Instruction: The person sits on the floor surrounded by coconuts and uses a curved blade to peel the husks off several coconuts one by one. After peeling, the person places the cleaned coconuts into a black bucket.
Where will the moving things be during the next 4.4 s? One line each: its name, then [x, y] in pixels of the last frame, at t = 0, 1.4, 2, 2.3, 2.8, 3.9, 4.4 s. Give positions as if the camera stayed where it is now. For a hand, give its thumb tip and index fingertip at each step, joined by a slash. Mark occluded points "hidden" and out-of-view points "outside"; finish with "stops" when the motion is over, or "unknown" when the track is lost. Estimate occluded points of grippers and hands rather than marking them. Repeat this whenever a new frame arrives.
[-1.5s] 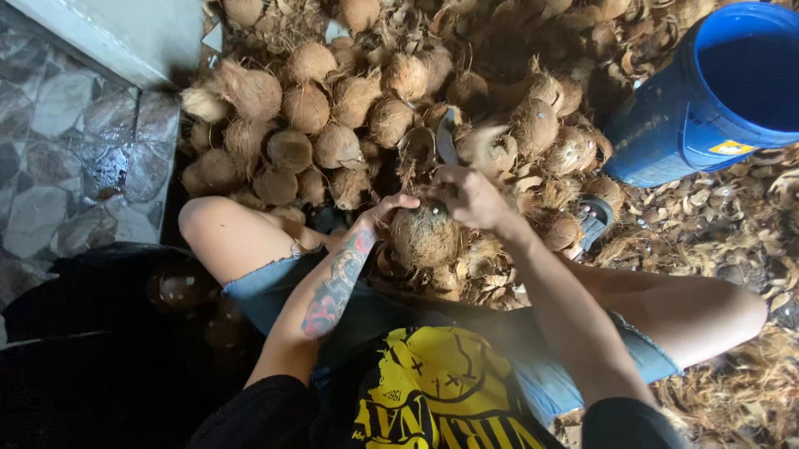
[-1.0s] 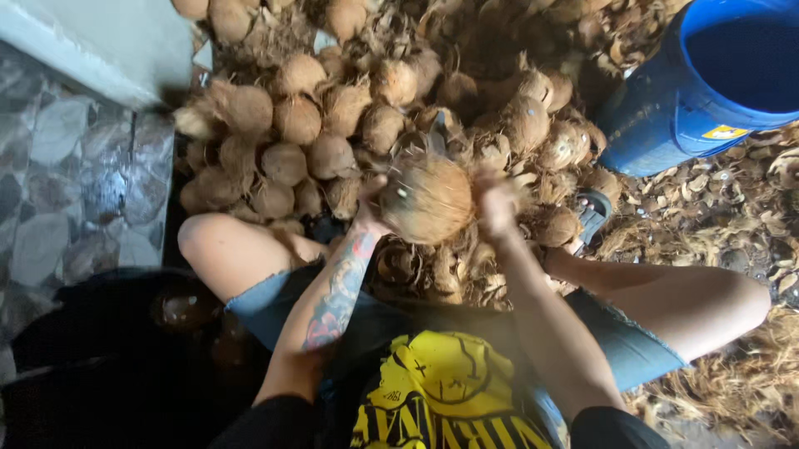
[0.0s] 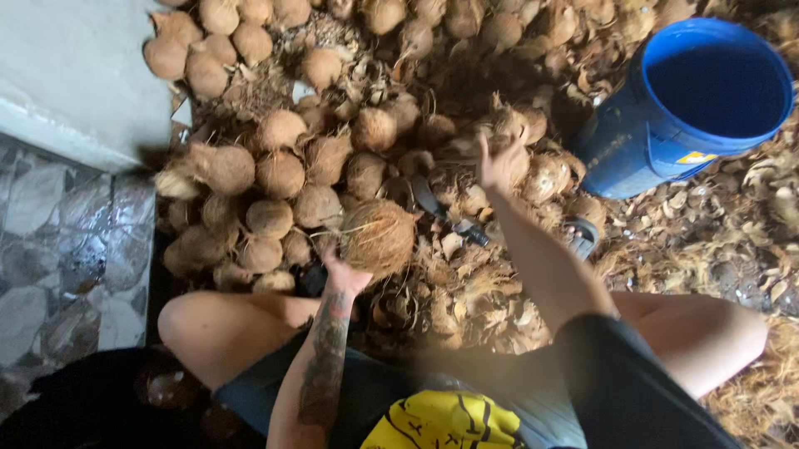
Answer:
brown coconut: [377, 237] [370, 247] [384, 258] [382, 252] [375, 247] [378, 264] [376, 252]
curved blade with dark handle: [434, 206] [418, 285] [426, 289] [587, 368] [476, 276] [463, 271] [430, 287]
left hand: [334, 233]/[367, 223] [340, 233]/[362, 233] [364, 257]/[361, 238] [362, 237]/[375, 236] [342, 238]/[370, 235] [357, 253]/[382, 247] [331, 229]/[360, 219]
right hand: [469, 132]/[522, 125] [448, 330]/[449, 340] [442, 345]/[451, 355] [449, 363]/[449, 367] [457, 338]/[458, 346] [465, 323]/[471, 336] [437, 339]/[449, 355]

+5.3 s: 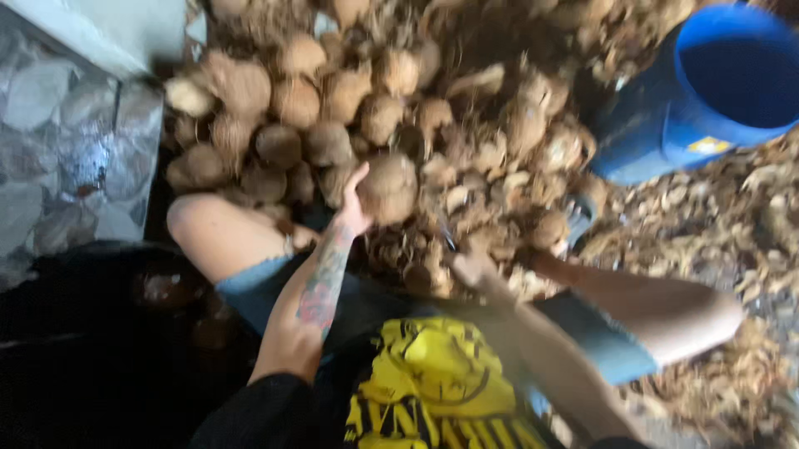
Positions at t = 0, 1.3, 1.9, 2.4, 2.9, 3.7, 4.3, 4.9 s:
curved blade with dark handle: [444, 228] [452, 244] [435, 224] [439, 227] [604, 326] [434, 213] [441, 223] [434, 223]
left hand: [368, 165]/[383, 175] [344, 165]/[367, 165] [366, 165]/[378, 172] [353, 167]/[374, 173] [364, 170]/[380, 176] [376, 163]/[382, 170] [365, 165]/[383, 168] [374, 164]/[380, 171]
right hand: [442, 260]/[453, 274] [452, 265]/[449, 263] [440, 273]/[447, 286] [438, 267]/[441, 260] [464, 259]/[464, 258] [435, 268]/[444, 283] [444, 268]/[451, 266] [440, 265]/[446, 276]

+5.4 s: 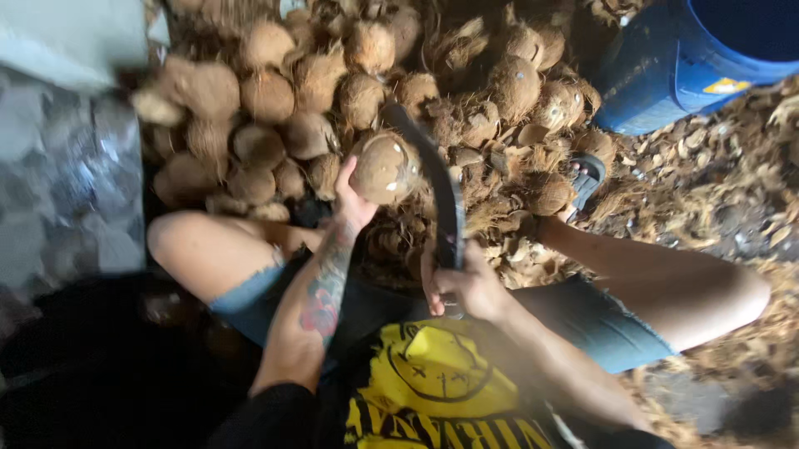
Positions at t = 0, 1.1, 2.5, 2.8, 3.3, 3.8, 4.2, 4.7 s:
brown coconut: [383, 167] [375, 170] [381, 176] [383, 184] [386, 180] [386, 188] [373, 172] [381, 177]
curved blade with dark handle: [446, 193] [464, 204] [445, 227] [500, 174] [438, 192] [443, 193] [459, 169] [448, 92]
left hand: [355, 156]/[370, 149] [338, 162]/[362, 157] [355, 162]/[367, 156] [351, 164]/[375, 165] [367, 162]/[375, 160] [347, 161]/[379, 163] [336, 158]/[360, 156] [363, 154]/[371, 154]
right hand: [431, 291]/[433, 300] [450, 243]/[456, 268] [439, 252]/[447, 269] [469, 244]/[467, 244] [462, 258]/[469, 254] [459, 262]/[464, 249] [457, 229]/[468, 235] [451, 135]/[471, 128]

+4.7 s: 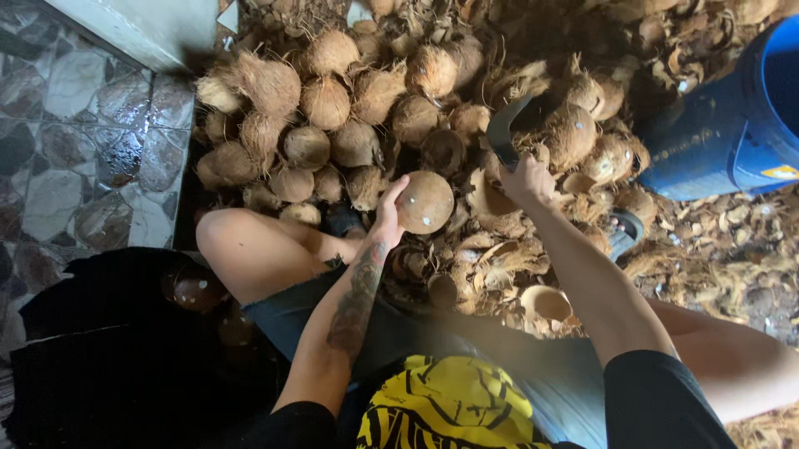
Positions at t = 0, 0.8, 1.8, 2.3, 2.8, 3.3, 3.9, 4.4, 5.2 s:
brown coconut: [423, 202] [374, 164] [141, 312] [221, 308] [237, 318] [264, 337] [250, 377] [250, 377] hidden
left hand: [412, 178]/[416, 177] [344, 138]/[354, 126] [32, 353]/[122, 311] [122, 328]/[200, 307] [169, 322]/[230, 314] [192, 326]/[250, 328] [203, 335]/[251, 341] [123, 332]/[182, 323] [285, 95]/[327, 121]
right hand: [497, 174]/[517, 169] [376, 184]/[383, 135] [176, 329]/[157, 268] [240, 301]/[238, 284] [247, 295]/[254, 290] [253, 298]/[253, 289] [242, 305]/[247, 295] [200, 267]/[201, 266] [495, 162]/[509, 164]

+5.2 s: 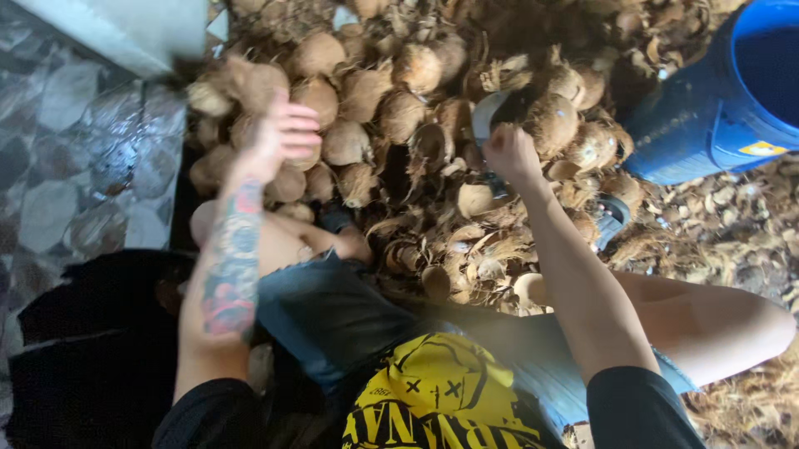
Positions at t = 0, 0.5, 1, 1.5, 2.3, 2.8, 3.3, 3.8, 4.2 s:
curved blade with dark handle: [483, 122] [483, 126] [603, 111] outside [653, 133] [678, 302] [542, 217] [498, 216] [484, 226]
brown coconut: [549, 123] [549, 123] [549, 123] [554, 133] [467, 146] [407, 193] [417, 199] [431, 195] [436, 194]
left hand: [279, 92]/[320, 118] [358, 126]/[376, 153] [399, 114]/[404, 139] [587, 133]/[553, 96] [467, 118]/[465, 138] [390, 165]/[396, 181] [406, 172]/[419, 181] [416, 172]/[425, 174] [428, 166]/[436, 172]
right hand: [486, 150]/[499, 152] [473, 186]/[497, 175] [581, 159]/[591, 136] [703, 171]/[726, 160] [577, 206]/[578, 209] [502, 273]/[509, 269] [479, 281]/[483, 282] [481, 279]/[483, 292] [473, 289]/[482, 308]

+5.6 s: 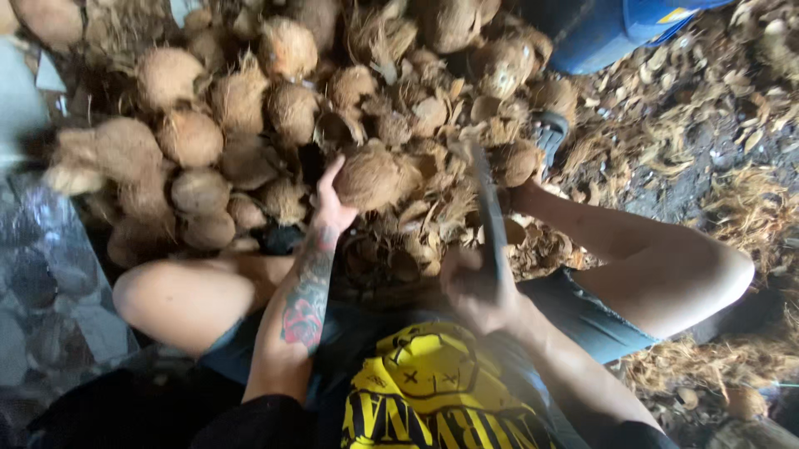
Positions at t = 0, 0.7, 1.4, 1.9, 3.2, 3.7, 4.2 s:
curved blade with dark handle: [489, 212] [402, 219] [410, 222] [455, 195] [418, 233] [407, 221] [402, 201]
brown coconut: [371, 178] [362, 177] [371, 187] [367, 179] [342, 178] [351, 176] [353, 172]
left hand: [350, 140]/[340, 171] [346, 166]/[351, 159] [353, 178]/[361, 166] [332, 166]/[346, 155] [321, 168]/[335, 154] [319, 166]/[336, 160] [316, 168]/[345, 157]
right hand: [439, 284]/[445, 296] [420, 281]/[435, 287] [422, 285]/[426, 288] [441, 291]/[443, 298] [417, 275]/[421, 274] [414, 277]/[429, 284] [424, 272]/[432, 275]

